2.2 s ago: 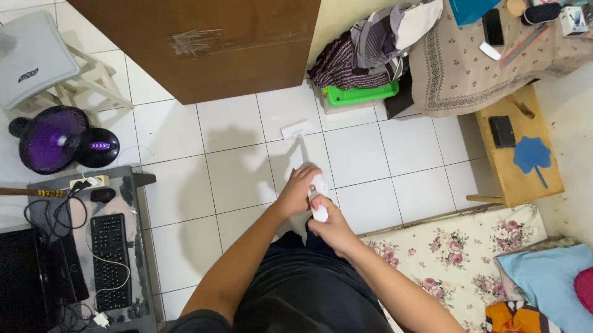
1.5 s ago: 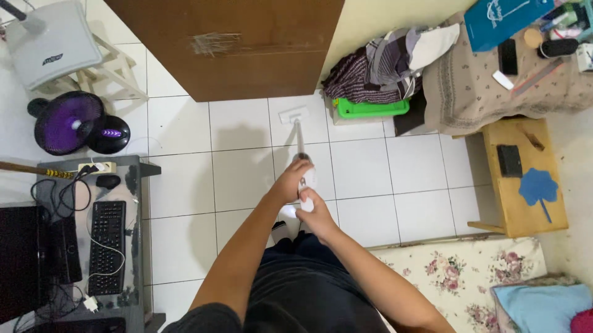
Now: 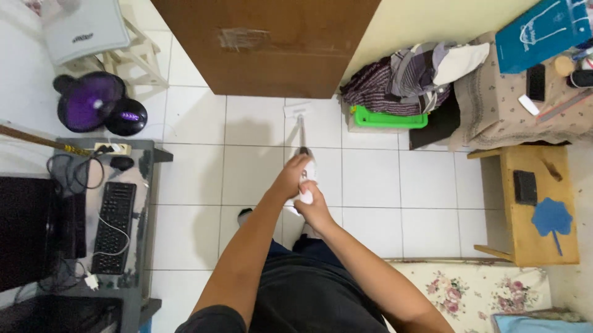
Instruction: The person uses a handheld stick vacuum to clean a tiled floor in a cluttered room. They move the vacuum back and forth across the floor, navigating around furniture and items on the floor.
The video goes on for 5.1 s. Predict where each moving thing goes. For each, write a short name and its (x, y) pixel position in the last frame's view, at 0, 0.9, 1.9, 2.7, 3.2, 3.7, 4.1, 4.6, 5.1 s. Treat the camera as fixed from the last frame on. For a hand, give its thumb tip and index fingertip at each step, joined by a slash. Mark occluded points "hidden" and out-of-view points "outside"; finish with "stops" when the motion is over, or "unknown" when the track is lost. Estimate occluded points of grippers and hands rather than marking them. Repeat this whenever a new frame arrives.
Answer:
white stick vacuum: (305, 152) (278, 139) (271, 151) (278, 176) (276, 165) (264, 133) (240, 132) (239, 114) (223, 131)
left hand: (308, 178)/(311, 161) (280, 168)/(292, 147) (272, 201)/(292, 174) (289, 206)/(295, 193) (286, 195)/(295, 184) (274, 168)/(283, 155) (255, 173)/(268, 158) (248, 153)/(263, 139) (232, 173)/(251, 160)
right hand: (296, 203)/(302, 193) (261, 186)/(267, 174) (247, 206)/(253, 194) (263, 231)/(268, 219) (264, 218)/(269, 207) (248, 180)/(254, 169) (218, 182)/(226, 167) (216, 157)/(221, 147) (187, 175)/(195, 162)

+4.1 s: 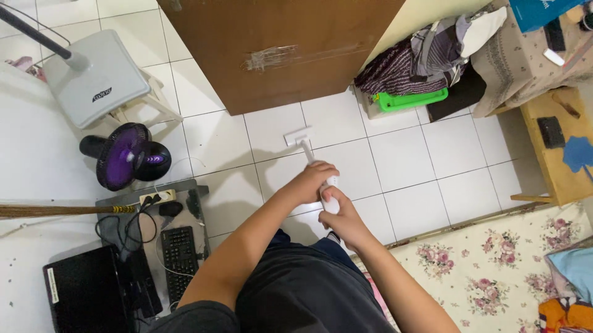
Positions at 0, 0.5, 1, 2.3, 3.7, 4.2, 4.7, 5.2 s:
white stick vacuum: (312, 161) (298, 142) (296, 164) (303, 180) (268, 179) (257, 151) (253, 154) (266, 149)
left hand: (327, 194)/(338, 177) (307, 175)/(319, 158) (305, 201)/(321, 183) (311, 210)/(322, 194) (270, 197)/(281, 182) (267, 186)/(278, 170) (252, 192)/(270, 176) (268, 188)/(285, 175)
right hand: (321, 217)/(325, 201) (299, 192)/(302, 181) (291, 219)/(296, 205) (308, 236)/(312, 224) (244, 216)/(246, 203) (242, 199)/(246, 189) (230, 201)/(235, 191) (238, 198)/(245, 190)

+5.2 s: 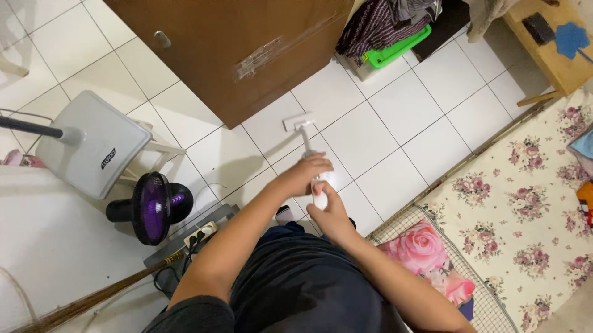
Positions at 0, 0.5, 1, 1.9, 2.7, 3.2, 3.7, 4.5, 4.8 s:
white stick vacuum: (310, 153) (317, 141) (324, 153) (330, 138) (335, 111) (340, 98) (347, 83) (320, 86) (316, 85)
left hand: (320, 188)/(331, 169) (327, 177)/(334, 154) (331, 193)/(340, 174) (326, 175)/(339, 155) (340, 140)/(346, 122) (335, 130)/(344, 119) (338, 111)/(347, 103) (317, 120)/(326, 114) (310, 110)/(319, 108)
right hand: (310, 207)/(315, 197) (316, 191)/(321, 183) (317, 209)/(324, 199) (312, 188)/(322, 181) (316, 155)/(324, 150) (320, 137)/(330, 128) (322, 110)/(335, 102) (286, 106)/(301, 104) (280, 106)/(293, 105)

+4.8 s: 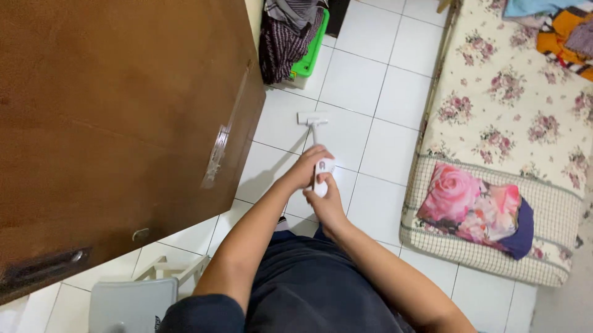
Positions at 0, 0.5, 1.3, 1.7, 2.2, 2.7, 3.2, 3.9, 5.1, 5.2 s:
white stick vacuum: (318, 147) (317, 172) (311, 185) (314, 181) (319, 196) (324, 180) (330, 180) (332, 186) (335, 195) (336, 196)
left hand: (325, 168)/(331, 161) (321, 205)/(329, 190) (301, 207)/(313, 196) (312, 203)/(321, 192) (320, 232)/(330, 215) (331, 198)/(335, 195) (332, 199)/(338, 195) (330, 209)/(337, 202) (332, 228)/(341, 214) (333, 227)/(342, 215)
right hand: (307, 191)/(317, 183) (294, 224)/(308, 215) (276, 231)/(291, 225) (283, 218)/(296, 218) (298, 249)/(309, 246) (306, 227)/(315, 224) (308, 227)/(317, 219) (304, 231)/(316, 228) (308, 250)/(322, 246) (310, 249)/(324, 246)

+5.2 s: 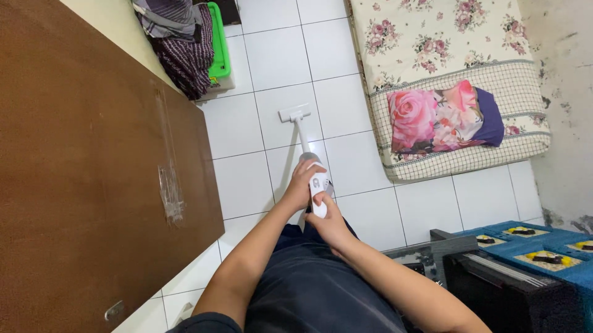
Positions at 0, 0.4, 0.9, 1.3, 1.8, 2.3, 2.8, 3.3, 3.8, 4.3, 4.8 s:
white stick vacuum: (309, 157) (305, 145) (311, 137) (316, 138) (317, 135) (320, 150) (315, 156) (314, 148) (351, 146) (360, 136) (358, 125)
left hand: (322, 188)/(324, 173) (319, 167)/(322, 158) (325, 164)/(328, 152) (330, 164)/(334, 155) (328, 159)/(331, 151) (330, 180)/(334, 166) (324, 186)/(330, 168) (319, 176)/(327, 160) (358, 176)/(366, 161) (372, 171)/(373, 151) (363, 158)/(363, 139)
right hand: (306, 216)/(316, 207) (303, 197)/(314, 187) (311, 189)/(320, 179) (315, 191)/(325, 180) (314, 185)/(322, 177) (325, 188)/(326, 178) (317, 191)/(321, 190) (314, 181)/(316, 182) (361, 177)/(355, 181) (371, 165)/(365, 169) (362, 154)/(360, 157)

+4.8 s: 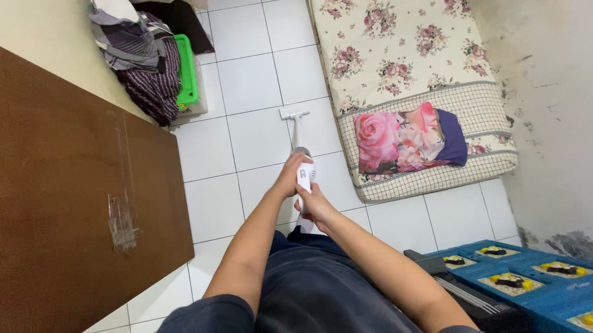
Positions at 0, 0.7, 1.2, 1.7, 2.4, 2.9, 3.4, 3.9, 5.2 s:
white stick vacuum: (301, 152) (305, 154) (309, 159) (311, 161) (310, 157) (312, 157) (312, 158) (312, 148) (326, 156)
left hand: (311, 183)/(311, 163) (318, 188)/(316, 167) (325, 188)/(329, 174) (326, 184)/(330, 175) (325, 179)/(330, 169) (329, 182)/(333, 172) (331, 181)/(335, 171) (328, 176)/(328, 159) (339, 181)/(344, 169)
right hand: (297, 182)/(301, 183) (306, 186)/(308, 187) (313, 192)/(315, 193) (318, 194)/(321, 195) (318, 188)/(318, 190) (321, 189)/(321, 191) (323, 188)/(323, 191) (316, 180)/(319, 181) (332, 191)/(334, 190)

